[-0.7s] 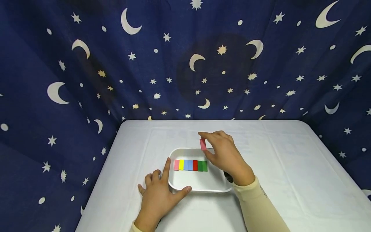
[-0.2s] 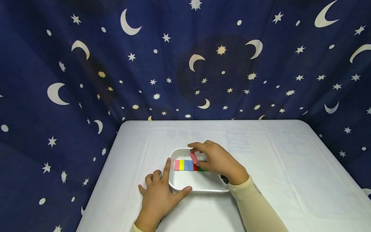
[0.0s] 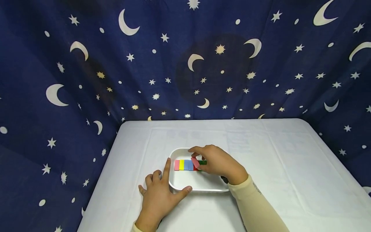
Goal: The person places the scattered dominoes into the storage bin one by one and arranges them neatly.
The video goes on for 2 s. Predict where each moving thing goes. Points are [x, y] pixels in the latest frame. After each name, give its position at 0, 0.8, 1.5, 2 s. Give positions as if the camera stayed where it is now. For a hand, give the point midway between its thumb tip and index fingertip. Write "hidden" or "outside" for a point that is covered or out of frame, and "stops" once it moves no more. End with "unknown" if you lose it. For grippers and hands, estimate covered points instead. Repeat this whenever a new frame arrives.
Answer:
pink domino: [195, 162] [209, 162] [209, 166] [209, 165]
right hand: [199, 160] [213, 162] stops

